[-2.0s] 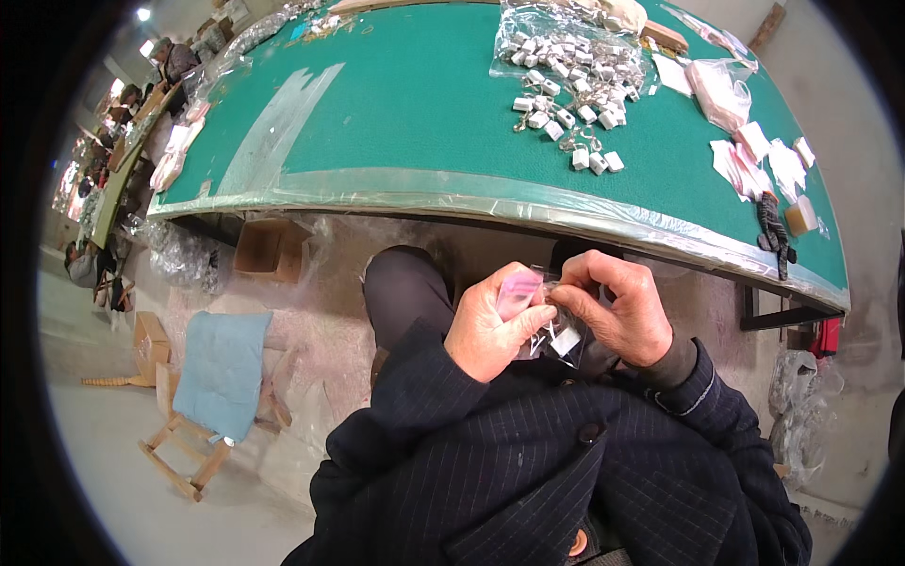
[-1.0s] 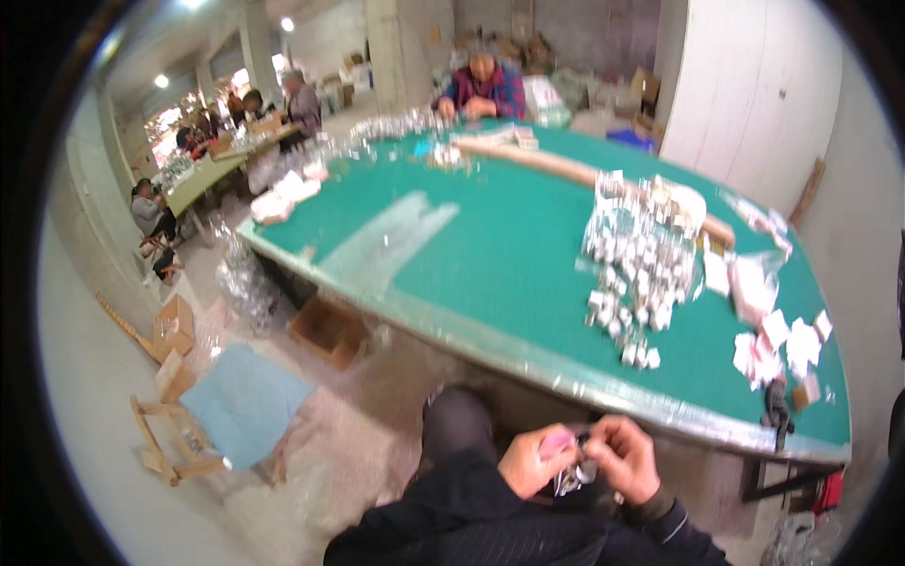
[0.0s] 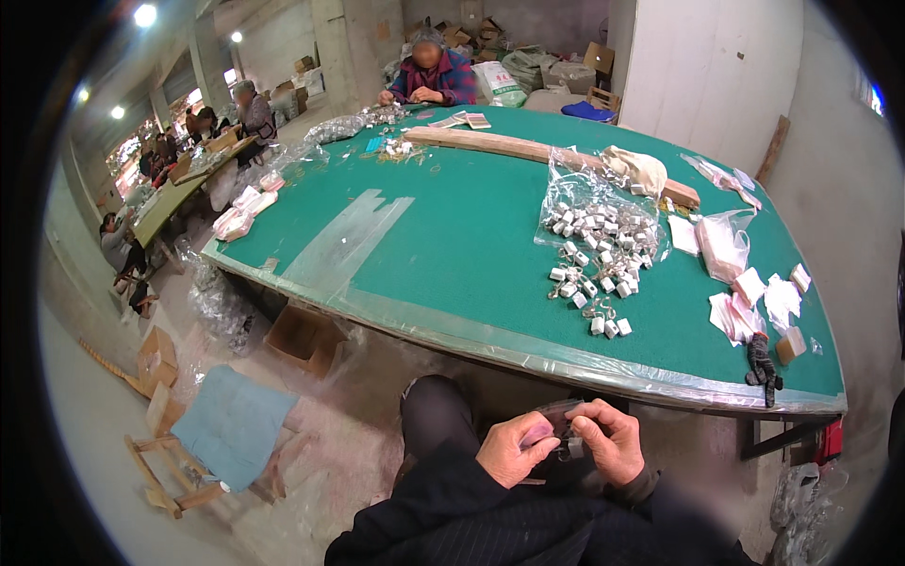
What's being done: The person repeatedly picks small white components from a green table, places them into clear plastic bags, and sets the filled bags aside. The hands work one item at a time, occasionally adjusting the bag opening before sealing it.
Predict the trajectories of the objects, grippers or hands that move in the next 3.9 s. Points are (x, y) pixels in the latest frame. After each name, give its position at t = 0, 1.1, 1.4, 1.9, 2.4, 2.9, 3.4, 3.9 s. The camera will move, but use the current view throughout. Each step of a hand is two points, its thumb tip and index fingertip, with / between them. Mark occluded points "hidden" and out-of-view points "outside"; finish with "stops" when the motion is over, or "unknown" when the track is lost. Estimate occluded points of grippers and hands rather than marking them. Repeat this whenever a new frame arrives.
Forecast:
stack of clear bags with pink strips: (536, 434) (556, 452) (511, 428) (439, 415) (381, 401) (521, 410) (521, 422) (519, 423)
small clear plastic bag: (564, 436) (553, 473) (543, 466) (552, 457) (575, 426) (565, 438) (558, 445) (547, 455)
small white component with key ring: (574, 447) (559, 477) (562, 476) (565, 466) (587, 441) (578, 450) (568, 451) (554, 461)
left hand: (555, 442)/(546, 435) (555, 445)/(539, 443) (510, 419)/(505, 417) (378, 453)/(381, 441) (408, 402)/(409, 387) (556, 417)/(557, 408) (555, 428)/(552, 429) (543, 431)/(545, 430)
right hand: (575, 422)/(569, 418) (557, 452)/(550, 441) (559, 450)/(552, 442) (569, 433)/(561, 433) (601, 405)/(593, 404) (590, 423)/(589, 412) (602, 402)/(580, 408) (571, 438)/(560, 431)

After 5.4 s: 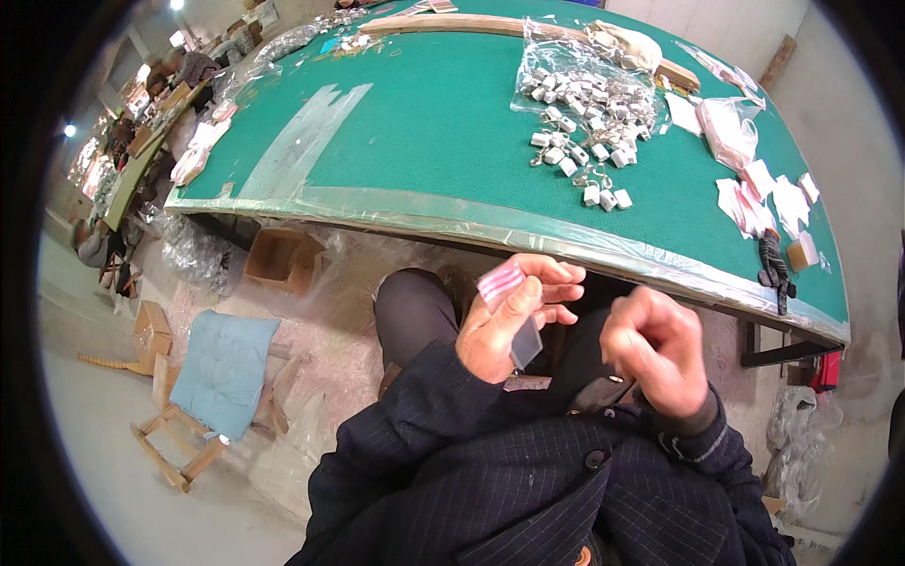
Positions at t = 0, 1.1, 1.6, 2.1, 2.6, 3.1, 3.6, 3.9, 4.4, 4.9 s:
stack of clear bags with pink strips: (501, 286) (503, 302) (532, 308) (512, 286) (524, 293) (538, 328) (564, 337) (563, 331) (547, 325) (548, 320)
small clear plastic bag: hidden (539, 297) (572, 334) (560, 292) (563, 300) (576, 324) (584, 326) (580, 329) (569, 343) (578, 356)
small white component with key ring: (622, 200) (622, 200) (622, 200) (625, 205) (628, 211) (588, 301) (587, 342) (584, 344) (577, 348) (585, 354)
left hand: (527, 280)/(561, 275) (531, 297)/(530, 303) (567, 322)/(569, 290) (542, 293)/(537, 293) (545, 292)/(540, 297) (560, 323)/(559, 320) (569, 333)/(568, 325) (568, 326)/(562, 318) (561, 338)/(561, 322) (578, 336)/(563, 329)
right hand: (601, 347)/(615, 350) (569, 304)/(554, 296) (571, 309)/(573, 309) (609, 182)/(616, 166) (649, 182)/(649, 175) (605, 287)/(606, 271) (610, 327)/(597, 315) (600, 331)/(580, 315) (582, 323)/(577, 309) (585, 323)/(582, 312)

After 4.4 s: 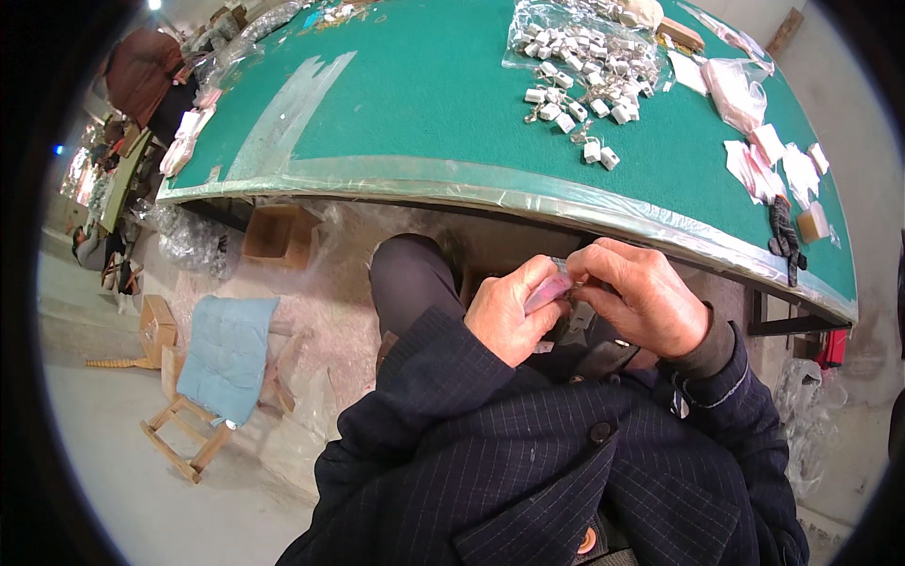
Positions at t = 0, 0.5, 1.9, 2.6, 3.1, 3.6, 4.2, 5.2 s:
stack of clear bags with pink strips: (546, 291) (547, 286) (540, 296) (522, 282) (519, 274) (560, 327) (311, 291) (488, 288)
small clear plastic bag: (570, 311) (580, 325) (588, 331) (573, 302) (567, 310) (566, 357) (559, 320) (548, 327)
small white component with key ring: (578, 317) (586, 322) (600, 341) (585, 311) (582, 323) (576, 353) (572, 338) (556, 336)
left hand: (562, 306)/(561, 288) (579, 304)/(564, 296) (574, 304)/(565, 318) (558, 295)/(551, 281) (537, 282)/(531, 271) (552, 311)/(552, 290) (332, 280)/(335, 264) (528, 294)/(525, 301)
right hand: (583, 290)/(577, 275) (587, 290)/(583, 278) (584, 295)/(585, 264) (579, 287)/(576, 274) (583, 286)/(572, 279) (568, 313)/(560, 301) (577, 300)/(564, 291) (619, 272)/(587, 275)

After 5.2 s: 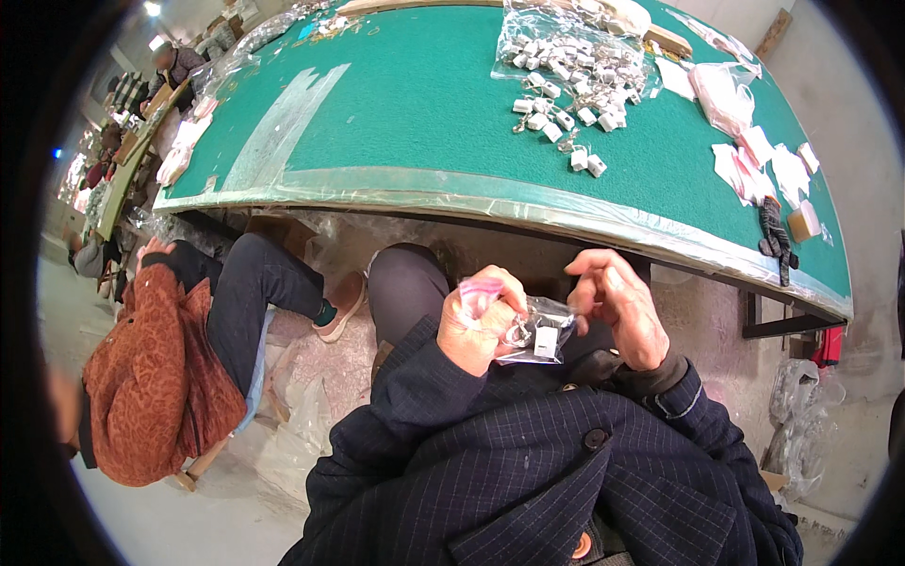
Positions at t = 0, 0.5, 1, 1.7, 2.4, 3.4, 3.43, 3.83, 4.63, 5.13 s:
stack of clear bags with pink strips: (478, 296) (506, 304) (458, 244) (512, 266) (494, 278) (506, 266) (508, 265) (499, 263) (544, 288) (551, 322)
small clear plastic bag: (537, 333) (543, 335) (553, 304) hidden hidden hidden hidden hidden hidden hidden
small white component with key ring: (546, 341) (558, 339) (555, 310) hidden hidden hidden hidden hidden hidden hidden
small clear plastic bag: hidden hidden hidden hidden (541, 276) (553, 263) (552, 264) (544, 264) (591, 287) (594, 311)
small white component with key ring: (595, 166) (595, 166) (595, 166) (595, 166) (595, 166) (595, 166) (595, 166) (609, 189) (583, 234) (596, 315)
left hand: (517, 301)/(514, 308) (535, 313)/(538, 300) (490, 238)/(498, 234) (532, 266)/(558, 253) (524, 277)/(521, 276) (535, 276)/(528, 274) (534, 275)/(527, 274) (521, 266)/(517, 268) (564, 293)/(563, 292) (566, 316)/(569, 304)
right hand: (606, 277)/(575, 281) (564, 309)/(555, 309) (587, 300)/(580, 283) (534, 307)/(535, 294) (564, 290)/(547, 281) (593, 171)/(595, 162) (591, 162)/(593, 150) (603, 155)/(609, 154) (628, 205)/(628, 195) (630, 293)/(626, 282)

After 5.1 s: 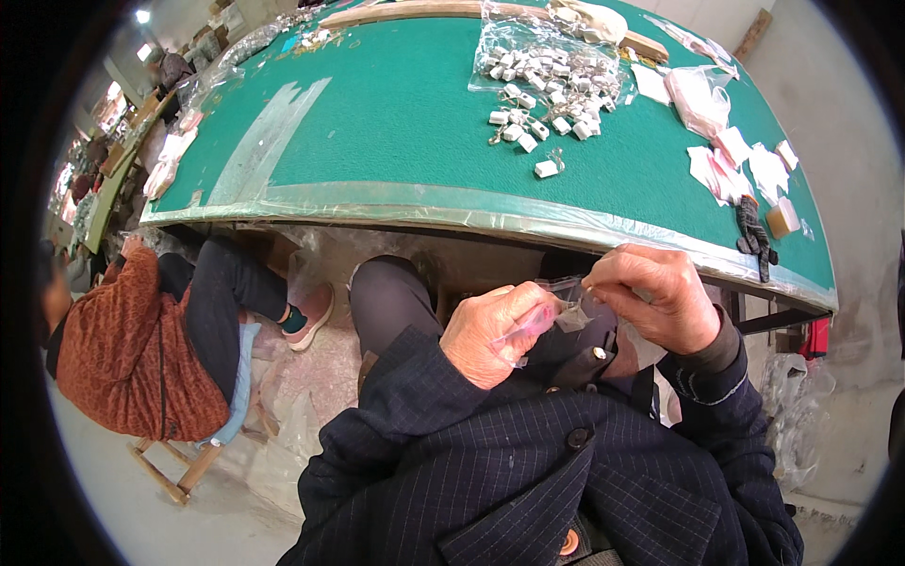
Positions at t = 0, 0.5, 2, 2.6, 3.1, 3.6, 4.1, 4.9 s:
stack of clear bags with pink strips: (527, 327) (527, 314) (507, 280) (507, 285) (484, 303) (494, 309) (487, 340) (454, 329)
small clear plastic bag: (568, 314) (560, 334) (549, 314) (549, 320) (536, 321) (535, 320) (530, 323) (517, 344)
small white component with key ring: (571, 318) (557, 340) (563, 328) (558, 325) (554, 323) (550, 331) (549, 336) (543, 360)
left hand: (542, 321)/(545, 309) (546, 324)/(539, 307) (531, 293)/(528, 277) (529, 296)/(518, 292) (523, 310)/(509, 305) (520, 319)/(518, 315) (499, 309)/(500, 291) (469, 295)/(471, 288)
right hand: (603, 295)/(598, 284) (562, 308)/(563, 295) (554, 270)/(553, 238) (544, 279)/(548, 264) (542, 293)/(535, 282) (544, 288)/(531, 289) (540, 301)/(529, 296) (528, 325)/(515, 317)

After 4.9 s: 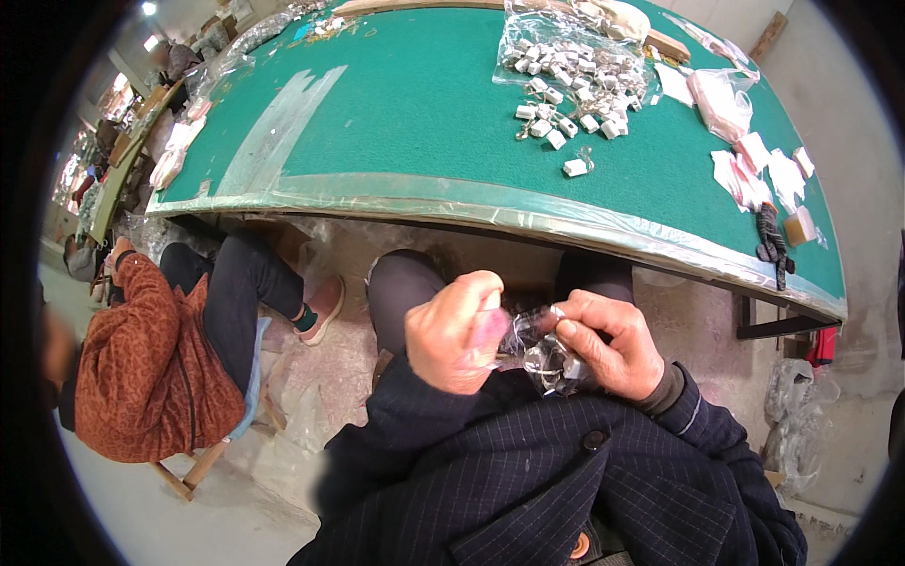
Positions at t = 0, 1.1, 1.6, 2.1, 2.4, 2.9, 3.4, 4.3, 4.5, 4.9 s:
stack of clear bags with pink strips: (485, 334) (416, 310) (444, 312) (433, 311) (433, 310) (431, 310) (351, 335) (316, 292) (396, 288) (496, 298)
small clear plastic bag: (549, 351) (521, 334) (542, 310) (542, 311) (543, 310) (545, 314) (544, 322) (541, 319) (544, 301) (546, 310)
small white component with key ring: (573, 366) (543, 340) (552, 317) (551, 319) (552, 318) (554, 322) (555, 329) (555, 327) (558, 313) (558, 330)
left hand: (501, 299)/(504, 292) (412, 310)/(403, 313) (441, 317)/(423, 285) (437, 307)/(418, 279) (436, 308)/(416, 277) (433, 309)/(426, 279) (355, 320)/(358, 313) (349, 276)/(350, 273) (429, 292)/(431, 272) (538, 309)/(534, 297)
right hand: (560, 331)/(546, 322) (529, 308)/(523, 316) (542, 287)/(543, 299) (543, 287)/(543, 299) (545, 286)/(545, 299) (546, 289)/(546, 301) (555, 299)/(549, 309) (556, 291)/(542, 295) (560, 272)/(544, 272) (569, 293)/(559, 285)

